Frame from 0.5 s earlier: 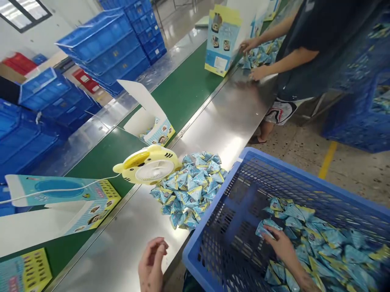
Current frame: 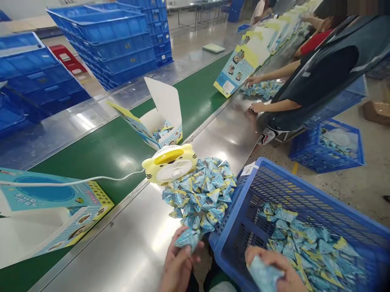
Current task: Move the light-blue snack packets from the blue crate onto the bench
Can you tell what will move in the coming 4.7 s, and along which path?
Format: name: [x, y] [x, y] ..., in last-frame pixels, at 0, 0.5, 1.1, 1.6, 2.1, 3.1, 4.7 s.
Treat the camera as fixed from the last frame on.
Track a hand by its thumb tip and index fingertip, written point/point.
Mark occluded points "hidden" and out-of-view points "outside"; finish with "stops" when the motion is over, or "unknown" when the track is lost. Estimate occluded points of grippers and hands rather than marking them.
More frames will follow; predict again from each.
light-blue pyramid snack packet: [188, 238] [149, 227] hidden hidden hidden hidden hidden
light-blue pyramid snack packet: [264, 275] [235, 210] hidden hidden hidden hidden hidden
light-blue pyramid snack packet: hidden hidden hidden hidden [265, 249] [173, 208] hidden
left hand: [192, 248]/[190, 232] [152, 234]/[157, 214] [186, 223]/[177, 217] unknown
right hand: [271, 284]/[253, 263] [228, 218]/[225, 198] [270, 221]/[269, 216] [272, 250]/[266, 247] [267, 251]/[256, 241] [221, 211]/[219, 197] [261, 270]/[252, 250]

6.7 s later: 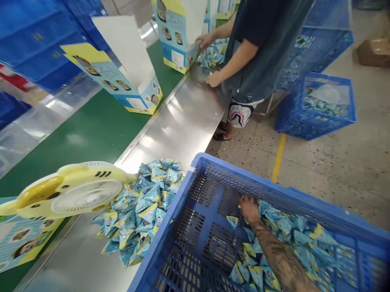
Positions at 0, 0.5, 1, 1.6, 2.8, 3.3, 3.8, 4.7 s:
light-blue pyramid snack packet: hidden [228, 215] outside outside hidden hidden hidden hidden
light-blue pyramid snack packet: hidden hidden outside [94, 270] hidden hidden hidden hidden
right hand: [242, 203]/[239, 199] [233, 212]/[229, 213] outside [95, 261]/[103, 253] [227, 226]/[225, 221] outside outside/[118, 251] [219, 221]/[224, 213]

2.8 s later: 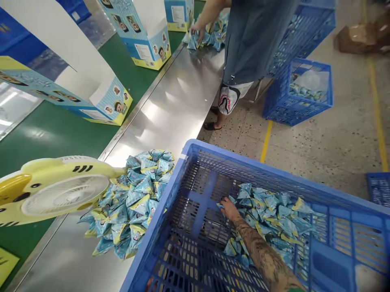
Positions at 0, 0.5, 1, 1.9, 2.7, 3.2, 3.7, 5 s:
light-blue pyramid snack packet: hidden hidden hidden hidden [223, 196] [100, 286] [105, 257] hidden
light-blue pyramid snack packet: hidden hidden hidden hidden hidden outside [96, 289] [79, 241]
right hand: [221, 210]/[218, 206] outside outside/[108, 246] [213, 206]/[217, 198] [221, 204]/[219, 197] outside outside/[112, 254] [210, 230]/[209, 229]

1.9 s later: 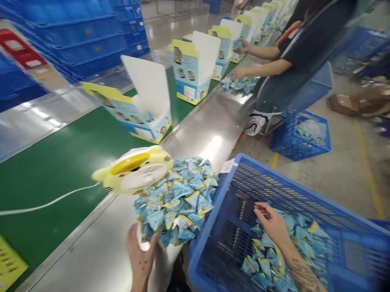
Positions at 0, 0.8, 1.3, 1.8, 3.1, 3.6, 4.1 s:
light-blue pyramid snack packet: hidden [250, 207] [194, 245] [159, 239] hidden hidden hidden
light-blue pyramid snack packet: hidden hidden [248, 257] [223, 231] [154, 216] hidden hidden
right hand: [253, 209]/[253, 204] [249, 214]/[246, 208] [248, 289]/[224, 252] [218, 237]/[219, 215] [240, 235]/[238, 235] [253, 264]/[248, 263] [256, 271]/[250, 250]

